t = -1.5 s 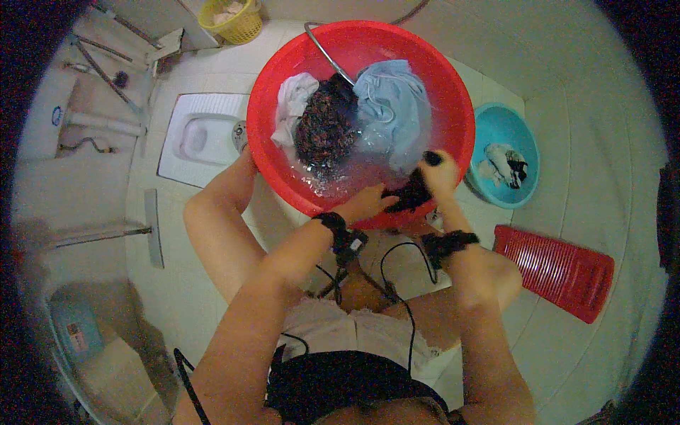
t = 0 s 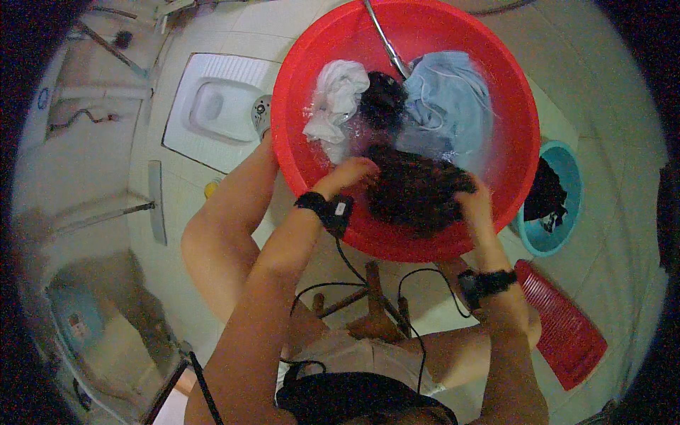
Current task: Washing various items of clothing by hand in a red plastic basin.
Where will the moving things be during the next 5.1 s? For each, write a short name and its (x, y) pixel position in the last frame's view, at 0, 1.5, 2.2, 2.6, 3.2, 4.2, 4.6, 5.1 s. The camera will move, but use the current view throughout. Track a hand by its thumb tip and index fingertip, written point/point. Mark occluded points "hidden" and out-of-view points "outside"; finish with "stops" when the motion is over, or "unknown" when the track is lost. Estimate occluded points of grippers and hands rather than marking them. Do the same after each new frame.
black garment: (382, 101) (436, 188) (413, 167) (415, 189) (408, 199) (429, 201) (435, 203) (454, 216)
dark patterned garment: (416, 191) (495, 131) stops
white printed shirt: (336, 102) (336, 102) (289, 114) (367, 117) stops
left hand: (372, 173)/(377, 175) (433, 190)/(434, 169) (314, 153)/(312, 142) (394, 165)/(387, 165) (409, 188)/(407, 189) (413, 182)/(415, 183) (381, 180)/(381, 172) (429, 189)/(429, 189)
right hand: (453, 193)/(457, 173) (452, 176)/(441, 171) (416, 181)/(427, 161) (437, 189)/(442, 185) (422, 176)/(427, 188) (449, 190)/(440, 187) (466, 195)/(455, 191) (483, 208)/(480, 194)

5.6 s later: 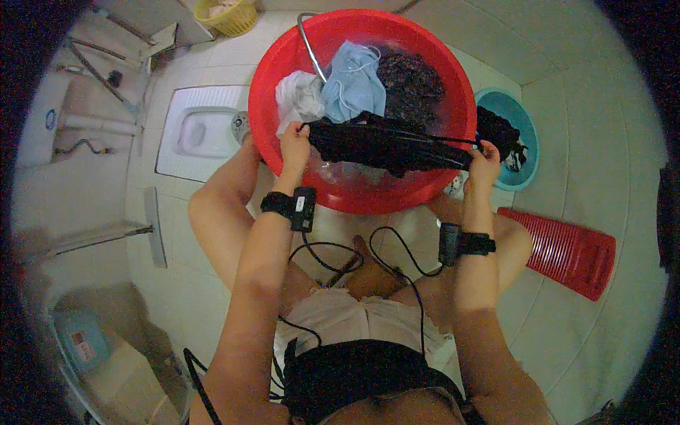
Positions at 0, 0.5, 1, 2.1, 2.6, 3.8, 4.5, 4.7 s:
black garment: (385, 145) (362, 150) (351, 171) (330, 171) (331, 175) (339, 175) (350, 177) (359, 175)
left hand: (308, 123)/(305, 123) (345, 162)/(341, 144) (344, 153)/(349, 159) (315, 153)/(317, 158) (329, 160)/(332, 162) (337, 160)/(340, 165) (340, 166)/(335, 168) (350, 166)/(361, 173)
right hand: (467, 146)/(479, 138) (376, 171)/(387, 152) (357, 163)/(362, 160) (352, 165)/(350, 163) (328, 150)/(336, 147) (346, 156)/(356, 161) (392, 173)/(394, 173) (375, 174)/(368, 168)

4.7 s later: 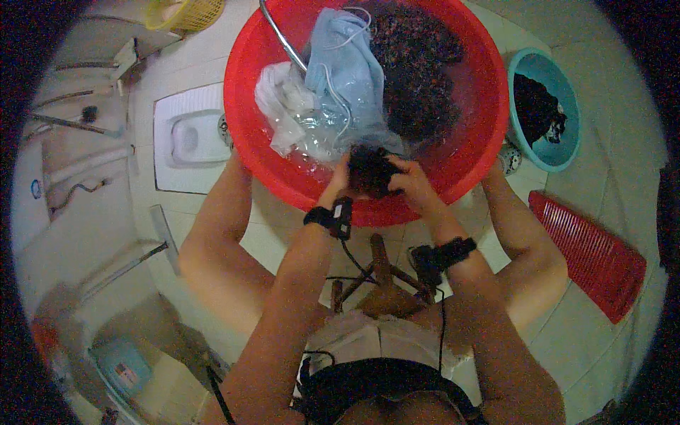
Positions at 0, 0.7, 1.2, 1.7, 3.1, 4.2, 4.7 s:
black garment: (371, 171) (371, 151) (351, 154) (356, 180) (380, 141) (385, 157) (385, 166)
left hand: (360, 156)/(374, 163) (338, 158)/(325, 150) (342, 151)/(340, 149) (359, 157)/(367, 150) (305, 129)/(303, 123) (346, 145)/(345, 135) (307, 174)/(301, 162)
right hand: (389, 175)/(381, 165) (419, 148)/(422, 137) (371, 161)/(369, 149) (362, 159)/(371, 160) (470, 126)/(466, 115) (419, 147)/(414, 131) (452, 179)/(446, 151)

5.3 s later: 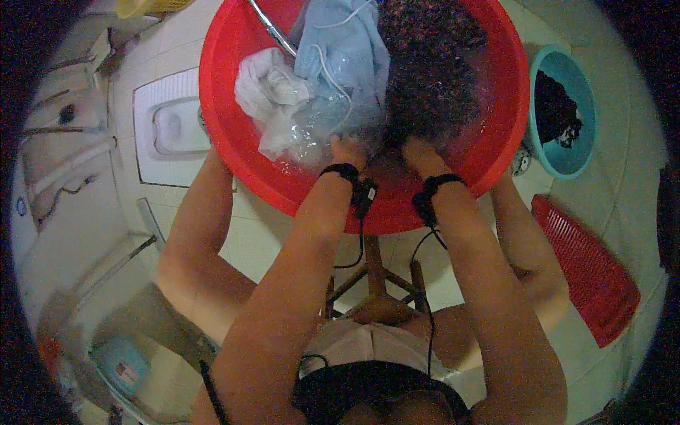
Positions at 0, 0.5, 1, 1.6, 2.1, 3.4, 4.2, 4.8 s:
black garment: (387, 145) (400, 199) (413, 193) (399, 216) (392, 159) (581, 114) stops
dark patterned garment: (433, 70) (433, 70) (433, 70) (433, 70) (433, 70) (437, 83) (385, 138) (369, 149)
light blue drawstring garment: (343, 64) (343, 64) (343, 64) (343, 64) (343, 64) (357, 65) (359, 56) (359, 56)
left hand: (367, 152)/(364, 138) (389, 123)/(412, 120) (383, 160)/(418, 152) (382, 170)/(420, 177) (414, 197)/(412, 171) (321, 140)/(315, 130) (309, 174)/(307, 170) (350, 186)/(345, 181)
right hand: (409, 156)/(408, 151) (429, 229)/(416, 229) (443, 136)/(432, 116) (432, 130)/(409, 131) (392, 139)/(407, 130) (384, 169)/(388, 163) (418, 151)/(419, 145) (390, 170)/(398, 160)

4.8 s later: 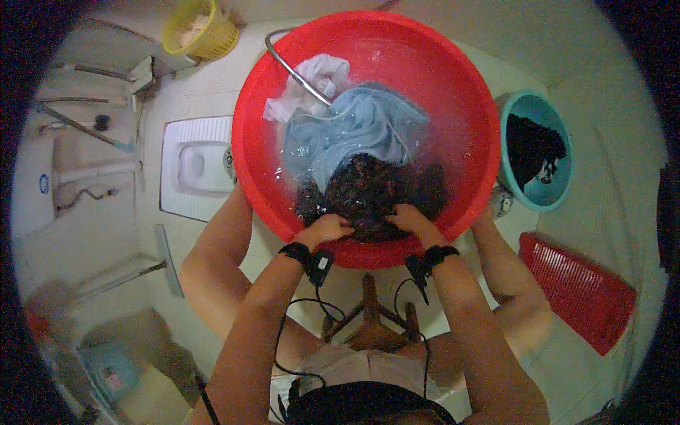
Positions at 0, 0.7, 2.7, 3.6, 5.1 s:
dark patterned garment: (369, 195) (374, 210) (356, 129) (341, 158) (399, 66)
light blue drawstring garment: (354, 130) (354, 130) (354, 130) (354, 130) (336, 122)
chrome shower head with hose: (312, 90) (312, 90) (396, 21) (341, 39) (341, 39)
left hand: (350, 231)/(345, 227) (337, 171)/(330, 157) (310, 137)/(311, 134) (181, 196)/(226, 217) (132, 234)/(129, 215)
right hand: (386, 217)/(393, 208) (557, 34)/(547, 11) (380, 58)/(383, 48) (400, 145)/(401, 139) (396, 95)/(395, 89)

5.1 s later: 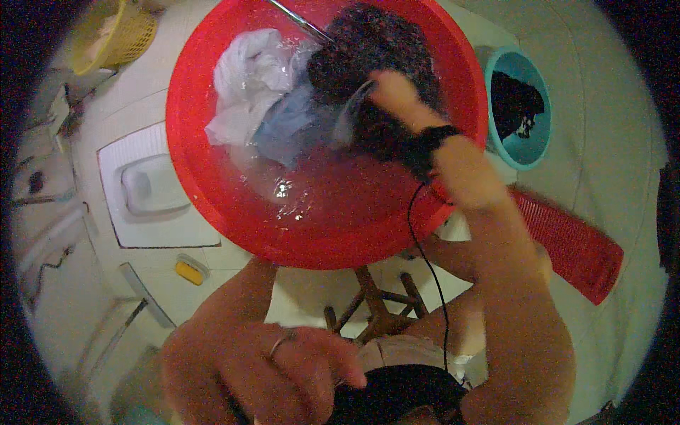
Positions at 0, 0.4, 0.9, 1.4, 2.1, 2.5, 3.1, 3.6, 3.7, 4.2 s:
dark patterned garment: (382, 64) (456, 90) stops
light blue drawstring garment: (308, 122) (361, 78) (368, 79) (381, 62) stops
white printed shirt: (250, 85) (250, 85) (250, 85) (250, 85) (325, 161) (433, 184) (596, 294) (569, 335) (557, 305) (417, 200)
left hand: outside (386, 337)/(401, 316) (291, 203)/(288, 196) (294, 209)/(286, 198) (351, 160)/(357, 154) (343, 154)/(348, 143) unknown
right hand: (373, 88)/(371, 79) (449, 8)/outside (340, 94)/(343, 81) (312, 87)/(305, 72) (371, 174)/(373, 166) (426, 192)/(419, 177) unknown

